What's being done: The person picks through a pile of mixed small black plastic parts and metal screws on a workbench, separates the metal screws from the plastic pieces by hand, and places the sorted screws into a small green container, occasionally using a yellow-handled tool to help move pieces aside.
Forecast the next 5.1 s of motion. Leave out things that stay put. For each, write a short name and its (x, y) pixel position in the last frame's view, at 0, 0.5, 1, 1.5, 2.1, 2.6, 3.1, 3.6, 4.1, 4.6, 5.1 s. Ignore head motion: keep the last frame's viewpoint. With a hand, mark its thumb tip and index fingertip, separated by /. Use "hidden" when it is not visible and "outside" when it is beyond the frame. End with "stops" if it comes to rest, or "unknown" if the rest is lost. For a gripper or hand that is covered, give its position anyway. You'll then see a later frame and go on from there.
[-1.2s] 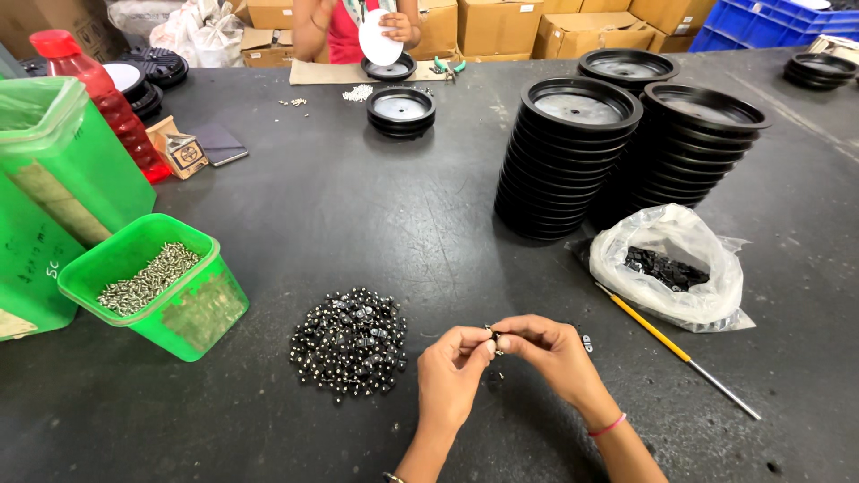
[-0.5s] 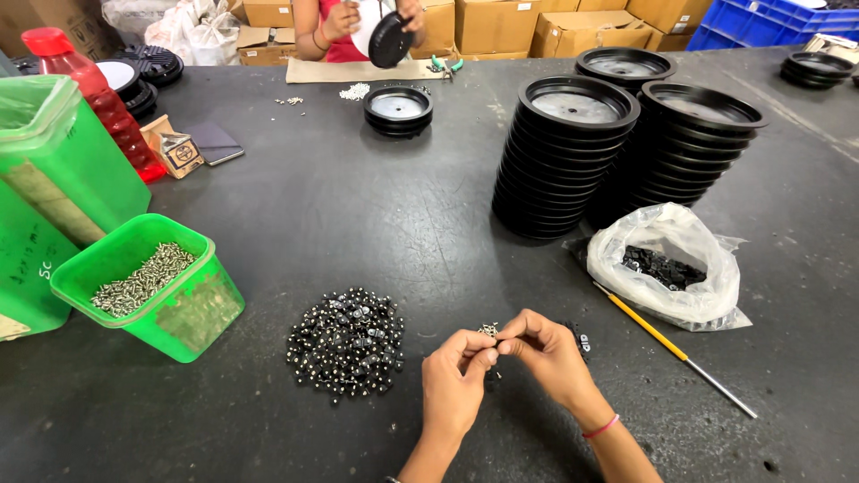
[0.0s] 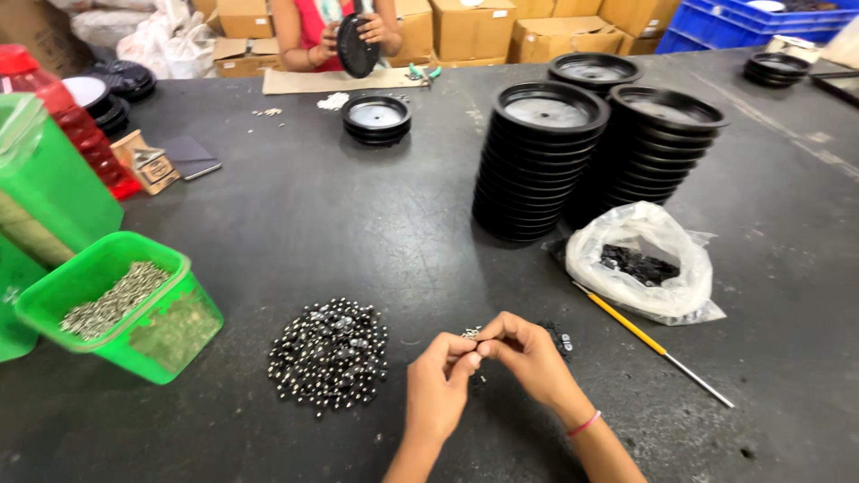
yellow-handled metal tool: (655, 345) (658, 350) (551, 331) (546, 334) (550, 335) (547, 347) (533, 347) (529, 343) (533, 342) (531, 339) (550, 336)
small black plastic part with screw: (476, 346) (449, 337) (434, 327) (435, 328) (440, 335) (440, 337) (435, 335) (431, 335) (434, 336) (434, 338) (430, 330)
left hand: (474, 355)/(471, 348) (446, 345)/(446, 334) (429, 332)/(434, 320) (433, 335)/(437, 322) (438, 338)/(440, 328) (441, 341)/(441, 331) (436, 339)/(436, 328) (435, 340)/(435, 328) (438, 342)/(438, 330) (438, 344)/(438, 332) (435, 337)/(435, 324)
right hand: (480, 347)/(480, 344) (618, 320)/(624, 315) (501, 334)/(498, 317) (496, 340)/(492, 327) (498, 342)/(495, 331) (500, 344)/(495, 337) (495, 339)/(489, 339) (495, 342)/(488, 339) (498, 335)/(495, 337) (498, 344)/(491, 332) (520, 336)/(508, 322)

